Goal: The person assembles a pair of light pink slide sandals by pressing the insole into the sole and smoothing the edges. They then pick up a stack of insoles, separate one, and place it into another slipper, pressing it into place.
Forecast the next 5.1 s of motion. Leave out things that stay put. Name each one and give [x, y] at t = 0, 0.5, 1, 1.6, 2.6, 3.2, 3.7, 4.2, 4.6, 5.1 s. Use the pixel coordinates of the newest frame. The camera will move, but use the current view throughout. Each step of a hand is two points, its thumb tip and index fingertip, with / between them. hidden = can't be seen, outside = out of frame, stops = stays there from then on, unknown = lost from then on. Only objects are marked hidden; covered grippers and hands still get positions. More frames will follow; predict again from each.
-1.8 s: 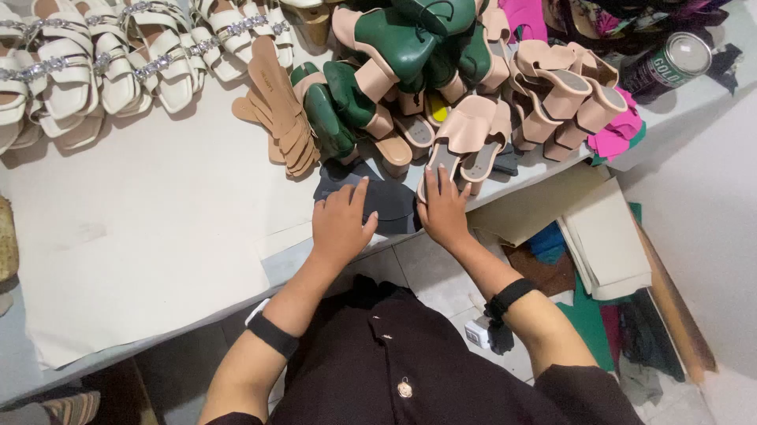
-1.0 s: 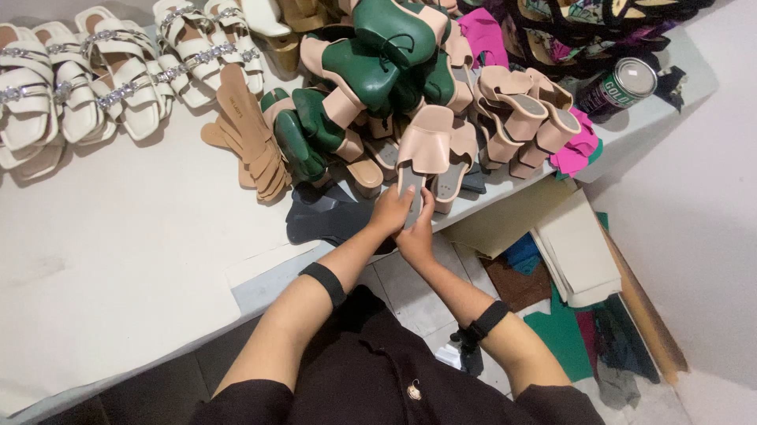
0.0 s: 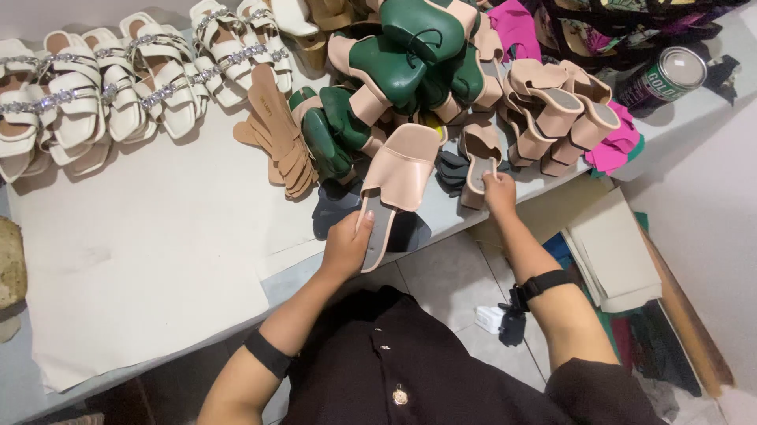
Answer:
light pink slide sandal (left foot): [392, 195] [365, 202] [235, 268] [157, 270] [153, 263] [141, 260] [132, 261] [144, 260] stops
light pink slide sandal (right foot): [480, 162] [476, 190] [319, 277] [199, 236] [209, 231] [214, 230] [216, 234] [243, 231] stops
left hand: [370, 212]/[371, 223] [344, 219]/[356, 233] [221, 292]/[240, 292] [150, 287]/[176, 295] [159, 278]/[173, 287] [158, 278]/[124, 269] [160, 263]/[134, 236] [178, 266]/[125, 248] [176, 269]/[119, 251] [181, 265]/[159, 254]
right hand: [485, 171]/[488, 175] [511, 210]/[505, 205] [369, 258]/[352, 253] [236, 245]/[235, 246] [222, 259]/[223, 253] [211, 263]/[204, 245] [184, 242]/[154, 218] [169, 261]/[145, 236] [164, 243]/[153, 235] [156, 244]/[137, 235]

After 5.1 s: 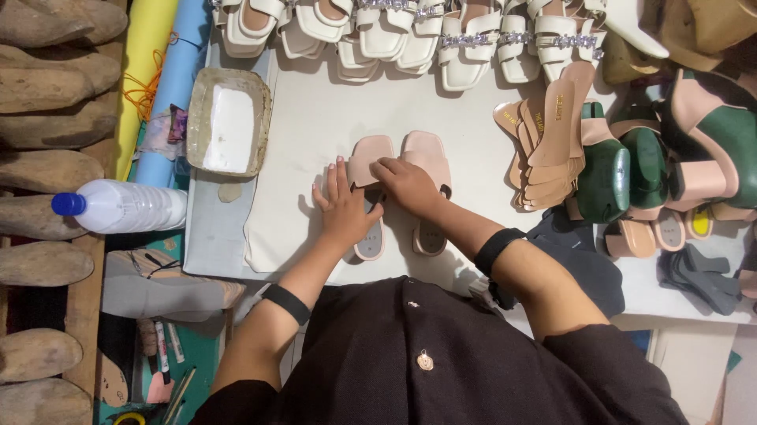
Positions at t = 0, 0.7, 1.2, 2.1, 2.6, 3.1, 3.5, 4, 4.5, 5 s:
left hand: [380, 208]/[361, 182] [375, 203]/[364, 192] [386, 183]/[341, 143] [393, 175]/[337, 143] [377, 168]/[363, 144] [361, 170]/[352, 144] [361, 160]/[364, 147] [373, 182]/[360, 146] [359, 179]/[359, 155] [355, 165]/[359, 141]
right hand: [383, 184]/[373, 167] [377, 197]/[370, 157] [367, 178]/[368, 144] [368, 153]/[367, 157] [375, 147]/[371, 153] [369, 160]/[358, 137] [373, 189]/[368, 138] [376, 190]/[385, 160] [385, 186]/[391, 173] [381, 179]/[388, 164]

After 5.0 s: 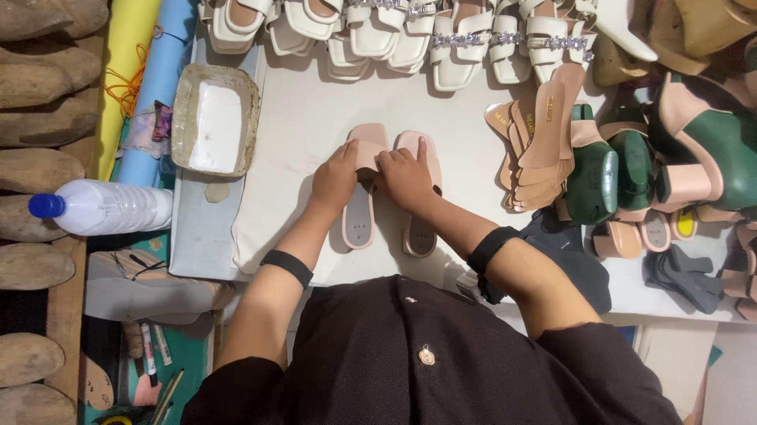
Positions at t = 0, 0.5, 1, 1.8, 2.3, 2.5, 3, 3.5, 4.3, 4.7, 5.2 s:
left hand: [349, 163]/[353, 139] [348, 171]/[338, 163] [348, 172]/[341, 154] [347, 175]/[342, 159] [358, 166]/[347, 146] [388, 175]/[357, 146] [363, 168]/[357, 149] [364, 165]/[362, 152] [353, 158]/[350, 163] [347, 156]/[341, 142] [393, 166]/[395, 143]
right hand: [375, 178]/[382, 162] [376, 173]/[378, 166] [376, 171]/[378, 166] [363, 158]/[370, 135] [372, 147]/[374, 146] [374, 143]/[371, 145] [371, 168]/[355, 148] [370, 154]/[359, 151] [371, 159]/[358, 147] [394, 156]/[367, 134] [453, 172]/[440, 150]

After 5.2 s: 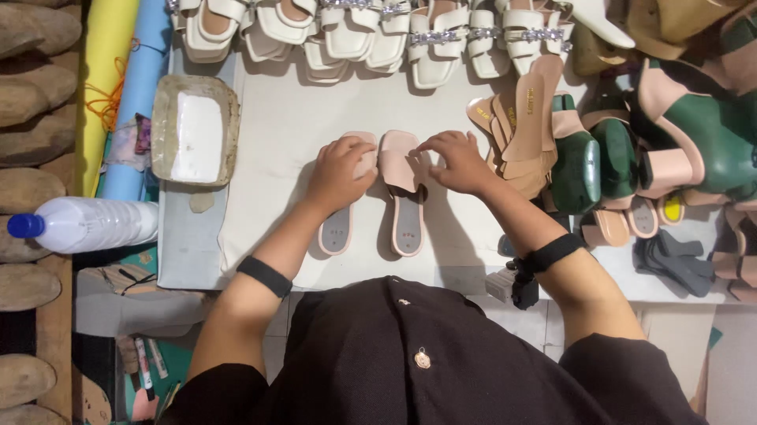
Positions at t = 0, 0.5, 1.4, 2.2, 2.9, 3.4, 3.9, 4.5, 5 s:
light pink slide sandal (right foot): [403, 192] [402, 193] [400, 187] [404, 185] [404, 184] [409, 181] [443, 197] stops
left hand: [373, 173]/[373, 149] [396, 194]/[398, 150] [396, 175]/[384, 140] [401, 179]/[400, 145] [400, 177]/[406, 145] [398, 176]/[399, 144] [421, 154]/[426, 117] [515, 130]/[518, 115] [494, 132]/[494, 124]
right hand: [435, 174]/[420, 152] [414, 200]/[415, 157] [407, 179]/[415, 146] [417, 173]/[417, 145] [419, 185]/[419, 149] [424, 179]/[429, 148] [459, 184]/[458, 156] [539, 130]/[554, 125] [550, 129]/[556, 127]

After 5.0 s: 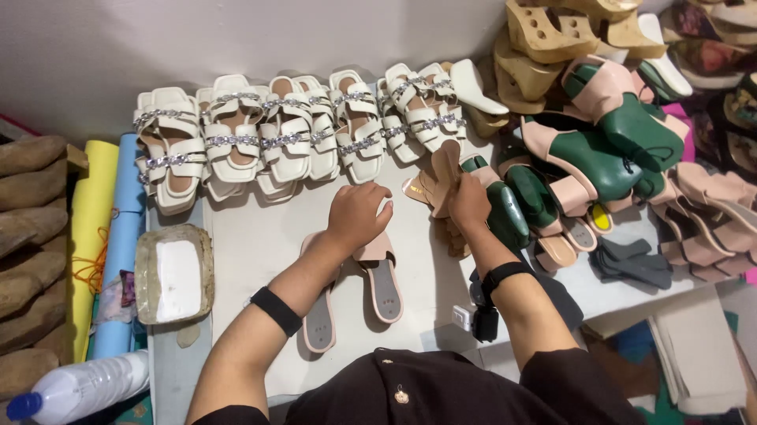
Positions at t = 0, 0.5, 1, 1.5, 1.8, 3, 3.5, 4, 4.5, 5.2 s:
light pink slide sandal (left foot): [317, 292] [317, 292] [317, 292] [317, 292] [317, 292] [293, 271] [301, 263] [310, 262] [307, 255] [307, 256]
tan insole with gold logo: [446, 179] [410, 197] [334, 278] [312, 299] [305, 308] [324, 295] [320, 274] [328, 258] [335, 274] [322, 271]
left hand: [390, 204]/[388, 198] [370, 224]/[363, 195] [340, 264]/[342, 259] [309, 310]/[306, 307] [304, 325]/[301, 322] [273, 274]/[281, 249] [288, 257]/[297, 245] [286, 250]/[287, 253] stops
right hand: [454, 185]/[459, 182] [431, 192]/[424, 184] [347, 261]/[338, 239] [327, 260]/[327, 257] [319, 282]/[307, 261] [325, 269]/[326, 270] [319, 254]/[315, 247] [325, 237]/[327, 240] [327, 258]/[341, 265] [318, 254]/[328, 254]

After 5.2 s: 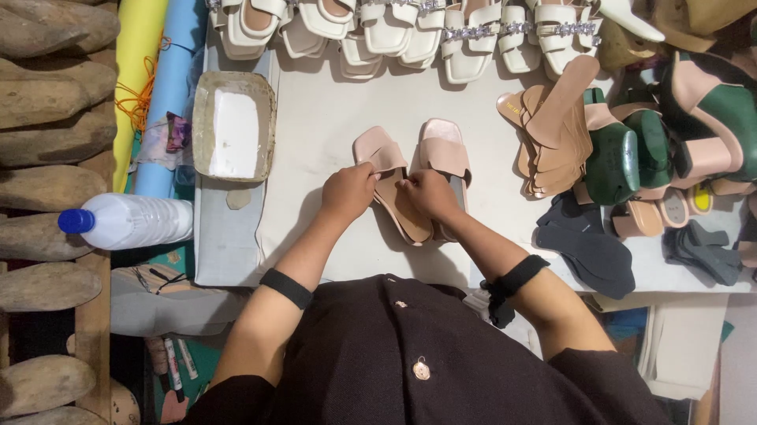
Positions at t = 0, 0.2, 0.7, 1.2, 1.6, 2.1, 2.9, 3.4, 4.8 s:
left hand: [377, 174]/[370, 179] [377, 175]/[370, 179] [377, 176]/[370, 179] [377, 175]/[369, 178] [377, 177]/[370, 178] [378, 182]/[375, 176] [391, 206]/[377, 161] [392, 206]/[376, 160] [390, 206]/[390, 195]
right hand: [400, 182]/[407, 185] [399, 181]/[406, 184] [399, 188]/[408, 184] [412, 206]/[415, 198] [413, 202]/[412, 198] [410, 203]/[413, 199] [416, 219]/[418, 207] [415, 220]/[423, 209] [414, 221]/[425, 212]

